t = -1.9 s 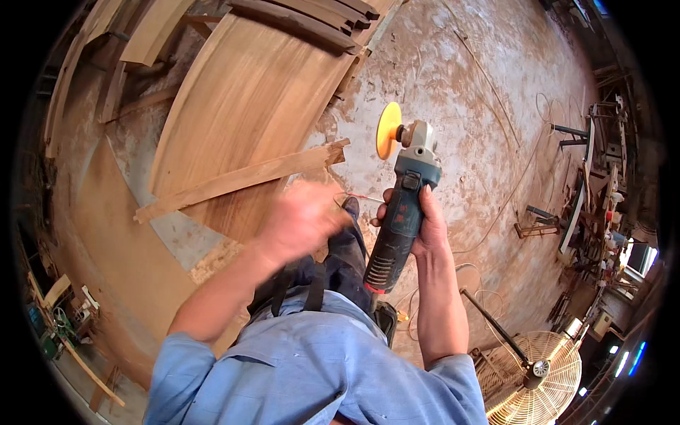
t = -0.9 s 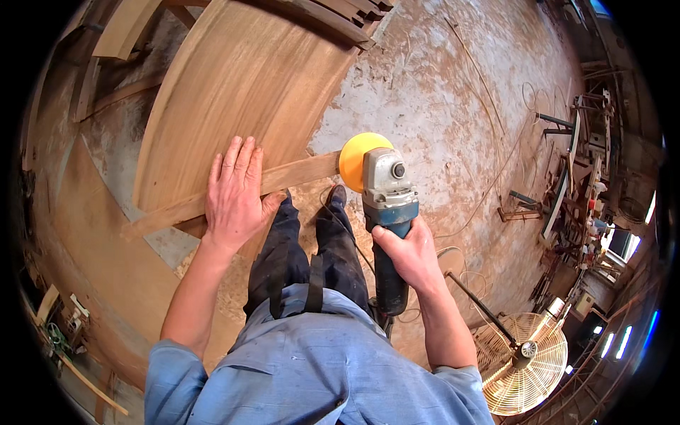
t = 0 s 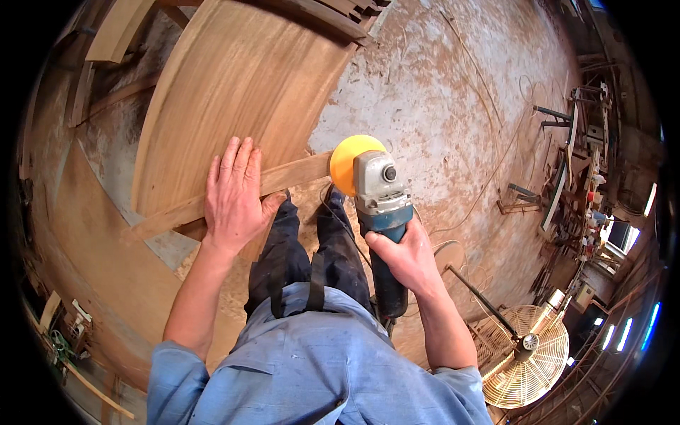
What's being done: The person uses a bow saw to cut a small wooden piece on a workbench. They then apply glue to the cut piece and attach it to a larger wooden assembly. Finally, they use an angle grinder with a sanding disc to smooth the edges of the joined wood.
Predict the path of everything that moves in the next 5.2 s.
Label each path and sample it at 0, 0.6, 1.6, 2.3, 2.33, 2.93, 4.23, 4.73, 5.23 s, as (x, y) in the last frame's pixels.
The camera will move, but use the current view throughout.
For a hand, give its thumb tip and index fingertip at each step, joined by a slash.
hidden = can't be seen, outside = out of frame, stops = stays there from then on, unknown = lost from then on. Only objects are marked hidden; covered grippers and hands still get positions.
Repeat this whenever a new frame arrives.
angle grinder with yellow sanding disc: (384, 218) (397, 214) (388, 222) (401, 216) (398, 216) (438, 213) (389, 227) (384, 226) (375, 225)
right hand: (371, 235)/(382, 213) (382, 230)/(392, 211) (372, 242)/(384, 218) (384, 236)/(395, 213) (381, 237)/(392, 213) (437, 218)/(426, 217) (371, 248)/(383, 224) (367, 246)/(381, 222) (361, 245)/(378, 219)

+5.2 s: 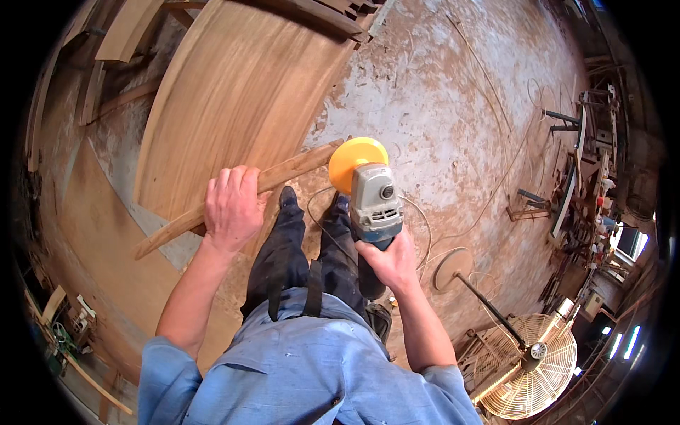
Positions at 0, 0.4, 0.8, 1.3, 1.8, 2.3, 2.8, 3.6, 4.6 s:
angle grinder with yellow sanding disc: (375, 224) (380, 223) (382, 219) (378, 217) (383, 214) (390, 213) (398, 215) (379, 214) (390, 216)
right hand: (359, 243)/(378, 218) (361, 243)/(379, 218) (363, 241)/(380, 216) (362, 237)/(380, 214) (366, 235)/(383, 213) (369, 230)/(386, 212) (374, 231)/(388, 213) (360, 233)/(375, 213) (366, 233)/(381, 214)

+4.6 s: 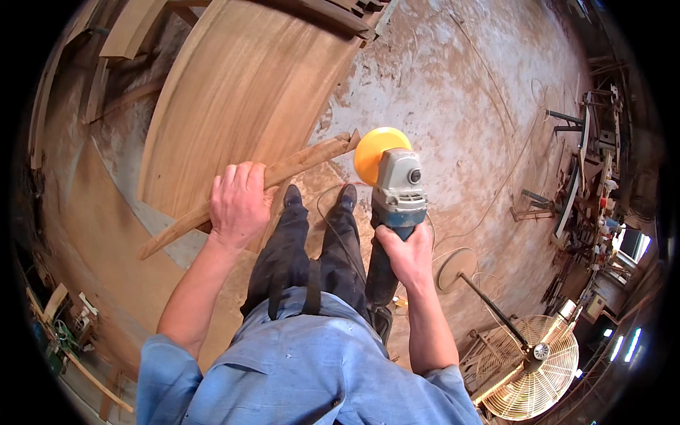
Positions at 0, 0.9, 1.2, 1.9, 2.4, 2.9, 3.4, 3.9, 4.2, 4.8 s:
angle grinder with yellow sanding disc: (396, 214) (388, 210) (385, 212) (390, 215) (376, 217) (379, 214) (397, 213) (387, 212) (418, 209) (391, 213)
left hand: (268, 190)/(261, 165) (266, 190)/(262, 165) (268, 189)/(261, 165) (268, 188)/(260, 165) (267, 187)/(258, 166) (266, 188)/(259, 166) (267, 190)/(261, 166) (265, 188)/(260, 166) (266, 179)/(259, 154) (265, 178)/(262, 150)
right hand: (372, 230)/(387, 211) (372, 226)/(387, 207) (368, 230)/(384, 210) (374, 231)/(381, 216) (362, 236)/(377, 213) (362, 235)/(381, 211) (373, 231)/(389, 211) (372, 228)/(388, 208) (398, 224)/(405, 211) (372, 232)/(386, 212)

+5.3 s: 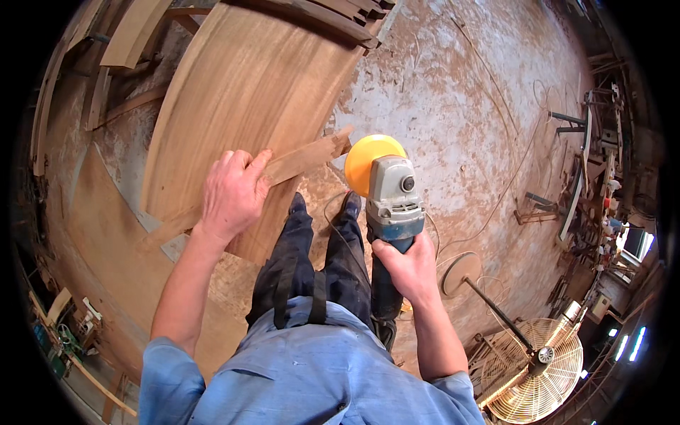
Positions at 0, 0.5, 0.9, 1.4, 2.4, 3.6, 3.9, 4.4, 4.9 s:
angle grinder with yellow sanding disc: (393, 222) (371, 212) (384, 214) (375, 214) (397, 244) (386, 240) (424, 230) (437, 210) (404, 155)
long wooden strip with notched end: (249, 183) (244, 186) (243, 188) (245, 187) (256, 199) (256, 201) (257, 203) (248, 195) (211, 225)
left hand: (264, 180)/(267, 153) (267, 182)/(269, 154) (265, 184)/(269, 154) (265, 184)/(269, 155) (277, 204)/(272, 176) (277, 207)/(272, 178) (278, 208)/(274, 180) (244, 209)/(244, 191) (209, 236)/(215, 226)
right hand: (374, 244)/(389, 222) (357, 241)/(374, 213) (367, 241)/(386, 215) (361, 242)/(382, 218) (379, 268)/(393, 242) (371, 265)/(389, 238) (416, 246)/(414, 235) (440, 203)/(432, 199) (422, 145)/(391, 162)

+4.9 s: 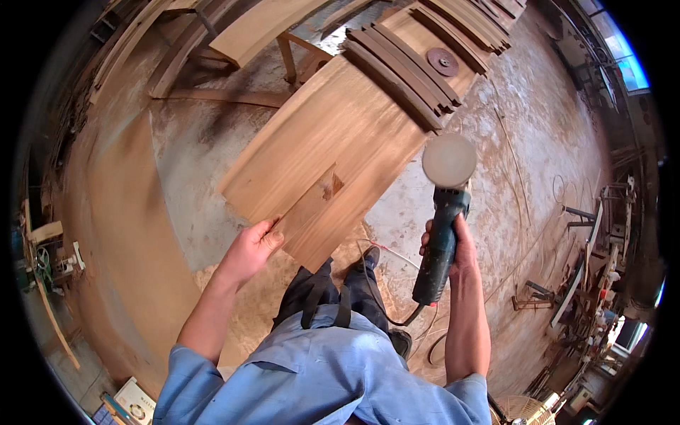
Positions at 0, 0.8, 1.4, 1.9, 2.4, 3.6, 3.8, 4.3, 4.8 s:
angle grinder with yellow sanding disc: (445, 215) (354, 152) (350, 149) (348, 149) (348, 149) hidden hidden hidden hidden
long wooden strip with notched end: (283, 226) (258, 252) (259, 236) (369, 246) (487, 283) (589, 266) (586, 280) (567, 299) (563, 306)
left hand: (281, 234)/(283, 229) (248, 252)/(257, 242) (267, 248)/(258, 222) (364, 261)/(375, 233) (489, 287)/(489, 272) (585, 272)/(586, 275) (581, 286)/(582, 289) (563, 302)/(561, 306) (558, 308)/(558, 313)
right hand: (457, 211)/(432, 220) (352, 164)/(360, 163) (347, 168)/(371, 148) (452, 254)/(456, 248) (466, 308)/(461, 309) (535, 300)/(532, 299) (549, 296)/(543, 296) (553, 286)/(544, 291) (546, 290)/(541, 291)

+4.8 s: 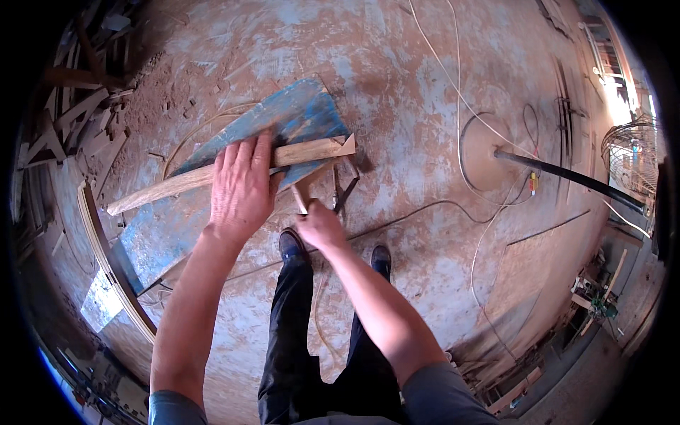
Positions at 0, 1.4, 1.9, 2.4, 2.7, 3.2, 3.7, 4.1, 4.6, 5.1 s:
long wooden strip with notched end: (234, 168) (244, 152) (243, 151) (244, 150) (247, 150) (247, 151) (247, 153) (249, 151) (255, 150) (242, 158)
wooden bow saw with red cord: (334, 191) (438, 105) (435, 104) (427, 97) (422, 92) (427, 103) (438, 116) (437, 118) (413, 82) (383, 83)
left hand: (274, 173)/(269, 137) (334, 149)/(322, 128) (337, 149)/(319, 131) (335, 148)/(318, 131) (338, 146)/(317, 129) (329, 148)/(314, 130) (331, 147)/(310, 131) (330, 148)/(312, 129) (339, 152)/(318, 133) (322, 151)/(303, 134)
right hand: (298, 218)/(311, 213) (503, 242)/(481, 247) (504, 236)/(484, 246) (498, 231)/(482, 242) (490, 225)/(475, 236) (489, 236)/(476, 245) (489, 239)/(474, 246) (483, 240)/(468, 247) (468, 219)/(453, 227) (451, 215)/(438, 223)

